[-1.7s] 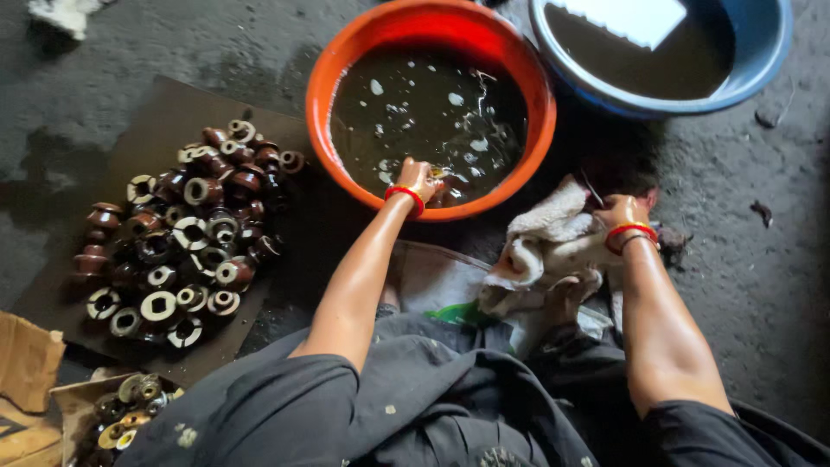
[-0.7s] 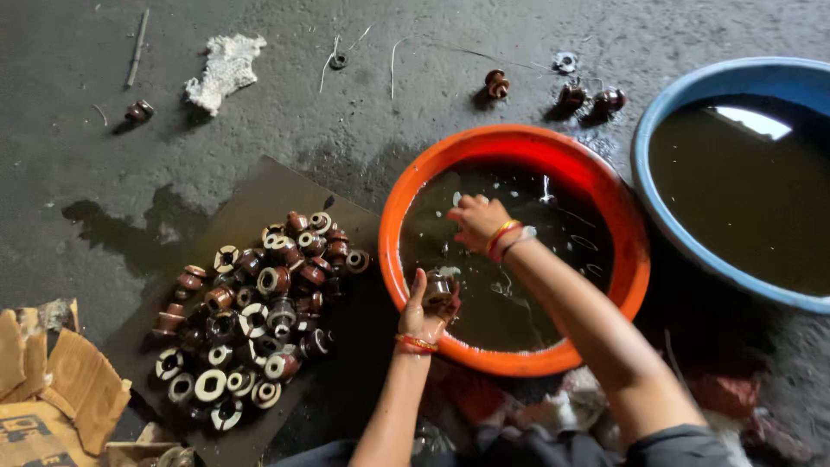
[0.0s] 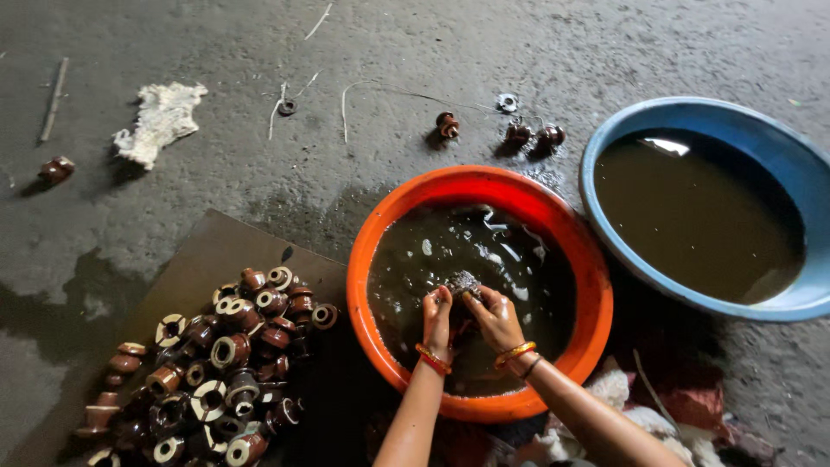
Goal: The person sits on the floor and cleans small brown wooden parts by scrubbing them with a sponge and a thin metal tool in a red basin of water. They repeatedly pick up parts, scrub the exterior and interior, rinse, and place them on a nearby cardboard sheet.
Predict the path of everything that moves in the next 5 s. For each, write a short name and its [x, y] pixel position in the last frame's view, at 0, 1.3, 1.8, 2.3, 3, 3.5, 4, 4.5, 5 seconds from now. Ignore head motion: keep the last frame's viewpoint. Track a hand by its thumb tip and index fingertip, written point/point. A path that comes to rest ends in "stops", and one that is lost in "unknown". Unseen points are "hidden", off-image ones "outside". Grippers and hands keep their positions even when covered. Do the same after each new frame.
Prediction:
brown ceramic insulator with notched white end: [454, 311] [424, 315] [413, 318] [426, 321] [446, 306] [443, 310] [420, 327] [423, 341] [441, 329]
steel wool scrubber: [466, 283] [510, 255] [501, 250] [476, 279] [467, 290] [464, 296] [453, 282] [457, 297] [461, 315]
left hand: [440, 290]/[445, 291] [402, 310]/[418, 299] [391, 303]/[414, 306] [403, 305]/[426, 300] [424, 296]/[443, 283] [415, 293]/[446, 294] [403, 305]/[417, 315] [409, 301]/[435, 301] [436, 306]/[443, 317]
right hand: [466, 297]/[465, 295] [512, 260]/[514, 253] [524, 263]/[522, 250] [470, 293]/[475, 278] [446, 325]/[451, 298] [472, 328]/[452, 307] [459, 288]/[455, 276] [438, 326]/[420, 301] [463, 328]/[448, 289]

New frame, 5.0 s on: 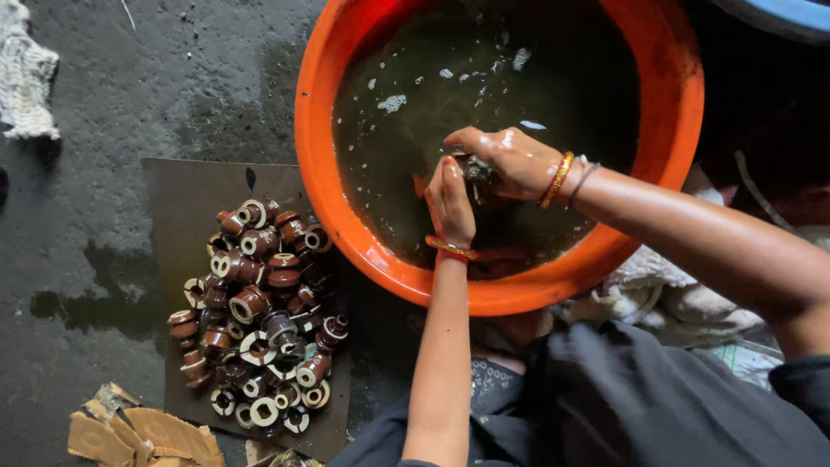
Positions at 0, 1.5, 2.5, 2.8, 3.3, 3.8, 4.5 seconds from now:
brown ceramic insulator with notched white end: [464, 182] hidden [478, 145] [433, 149] [190, 265] [193, 253] [193, 253]
steel wool scrubber: [477, 169] hidden [498, 61] [571, 32] [581, 40] [608, 53] hidden
left hand: [447, 161]/[463, 166] [418, 167]/[454, 142] [486, 148]/[463, 128] [453, 144]/[419, 129] [208, 233]/[175, 237] [163, 234]/[155, 218] [496, 122]/[481, 84]
right hand: [484, 182]/[451, 142] [451, 190]/[425, 174] [494, 72]/[508, 89] [567, 41]/[569, 66] [573, 40]/[574, 56] [601, 58]/[605, 80] [562, 78]/[583, 37]

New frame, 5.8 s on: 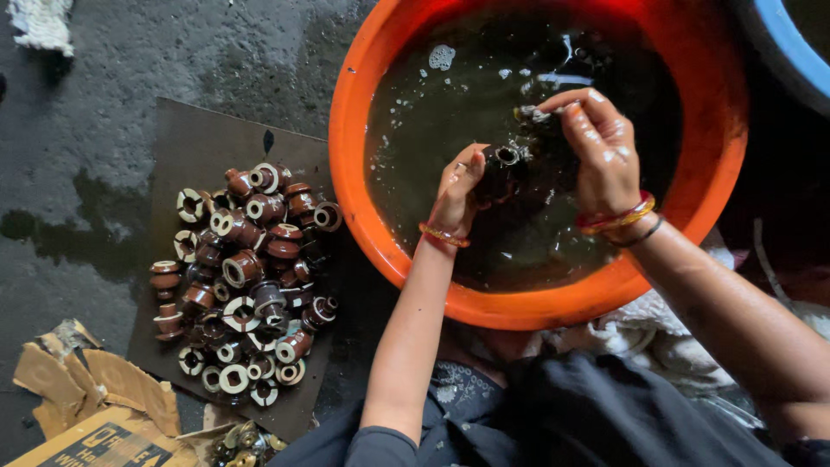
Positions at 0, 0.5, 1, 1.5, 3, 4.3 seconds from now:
dark brown ceramic insulator with narrow neck: [497, 171] [466, 181] [469, 185] [451, 158] hidden [449, 168]
steel wool scrubber: [534, 125] [455, 152] [467, 141] [541, 121] hidden [455, 128]
left hand: [476, 152]/[498, 154] [450, 164]/[471, 166] [434, 162]/[464, 161] [416, 156]/[440, 121] [444, 147]/[460, 142] [425, 158]/[440, 140]
right hand: [563, 109]/[544, 110] [467, 145]/[480, 148] [497, 133]/[488, 143] [547, 141]/[549, 118] [465, 179]/[455, 146] [721, 222]/[708, 198]

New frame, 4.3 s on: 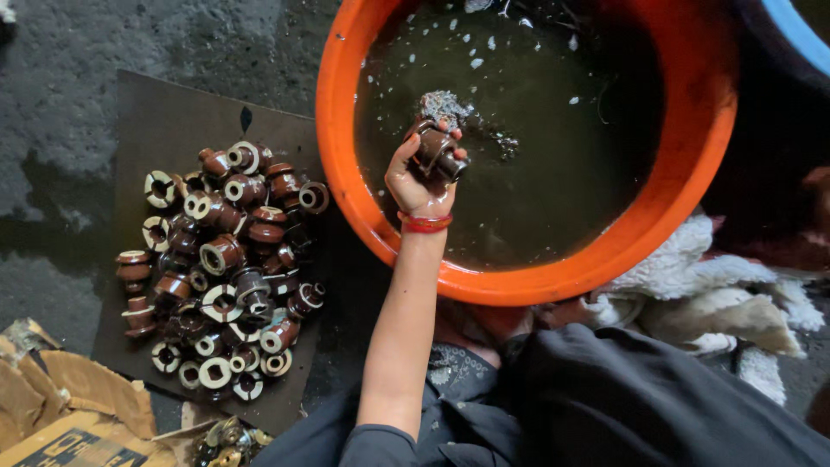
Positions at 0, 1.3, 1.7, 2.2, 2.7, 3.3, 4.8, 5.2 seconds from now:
dark brown ceramic insulator with narrow neck: [436, 149] [437, 149] [436, 140] [435, 137] [441, 149] [450, 156] hidden [479, 88]
steel wool scrubber: [442, 108] [452, 131] [465, 141] [464, 140] [466, 145] [471, 178] hidden [495, 142]
thin metal knife tool: hidden [473, 178] [492, 137] [495, 150] [483, 176] [486, 185] hidden hidden
left hand: [411, 138]/[426, 120] [427, 132]/[441, 122] [440, 138]/[435, 120] [436, 132]/[436, 117] [433, 122]/[421, 117] [441, 118]/[435, 121] [471, 114]/[447, 96] [459, 96]/[468, 83]
right hand: [706, 192]/[694, 170] [493, 185]/[461, 151] [530, 165]/[511, 134] [531, 169]/[517, 159] [500, 190]/[503, 184] [496, 197]/[507, 210] [526, 123]/[538, 135] [518, 130]/[518, 145]

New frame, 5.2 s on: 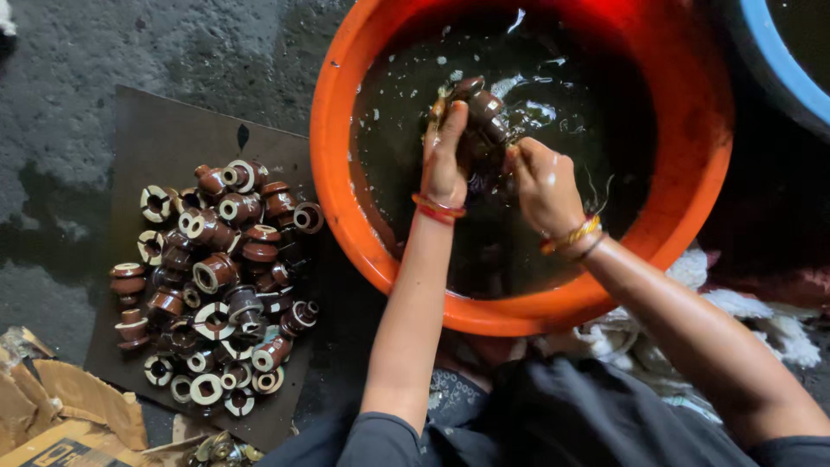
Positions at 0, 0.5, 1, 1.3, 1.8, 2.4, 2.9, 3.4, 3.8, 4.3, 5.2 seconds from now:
dark brown ceramic insulator with narrow neck: [477, 109] [473, 129] [454, 130] [481, 137] [418, 121] [462, 133] [449, 140] [452, 143] [440, 143] [450, 145] [476, 128]
steel wool scrubber: [493, 162] [511, 155] [500, 174] [502, 162] [528, 142] [495, 116] [490, 157] [488, 141] [474, 153] [492, 149] [508, 163]
thin metal knife tool: hidden [522, 164] [498, 163] [503, 161] [516, 131] [510, 130] [514, 148] [525, 155] [509, 202] [495, 178] [508, 159]
left hand: [457, 116]/[467, 103] [472, 94]/[469, 96] [446, 96]/[448, 101] [466, 97]/[470, 102] [430, 87]/[418, 92] [458, 113]/[466, 109] [468, 127]/[463, 116] [413, 121]/[444, 118] [405, 124]/[440, 124] [413, 126]/[451, 126] [480, 114]/[463, 97]
right hand: [516, 152]/[516, 165] [512, 165]/[533, 128] [515, 185]/[527, 191] [505, 168]/[516, 176] [546, 160]/[558, 171] [541, 151]/[550, 176] [545, 169]/[544, 164] [565, 176]/[555, 175] [551, 217]/[539, 212] [536, 203]/[528, 193] [513, 163]/[529, 157]

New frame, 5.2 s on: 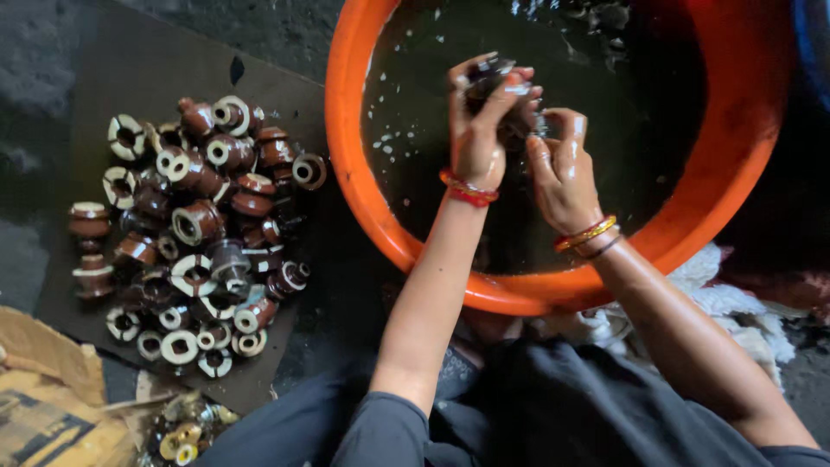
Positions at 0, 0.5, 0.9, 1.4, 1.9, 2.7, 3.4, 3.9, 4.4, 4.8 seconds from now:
dark brown ceramic insulator with narrow neck: [498, 93] [502, 88] [485, 90] [437, 97] [515, 101] [512, 106] [537, 114] [526, 109] [516, 105] [511, 92]
steel wool scrubber: [525, 136] [522, 171] [525, 153] [543, 143] [563, 131] [560, 135] [559, 119] [587, 126] [581, 94] [594, 135]
thin metal knife tool: [527, 132] [534, 123] [535, 140] [556, 111] [570, 136] [565, 132] [577, 128] [585, 125] [575, 100] [580, 132]
left hand: [506, 79]/[488, 58] [539, 72]/[495, 55] [517, 78]/[474, 65] [469, 109]/[456, 69] [526, 112]/[520, 71] [515, 121]/[543, 87] [532, 115]/[555, 91] [479, 111]/[488, 88] [544, 125]/[522, 74] [527, 91]/[515, 65]
right hand: [531, 137]/[547, 133] [529, 138]/[540, 149] [542, 153]/[536, 172] [563, 119]/[572, 137] [600, 151]/[601, 173] [578, 157]/[594, 170] [553, 130]/[569, 141] [604, 140]/[622, 163] [617, 135]/[618, 164] [622, 168]/[635, 182]

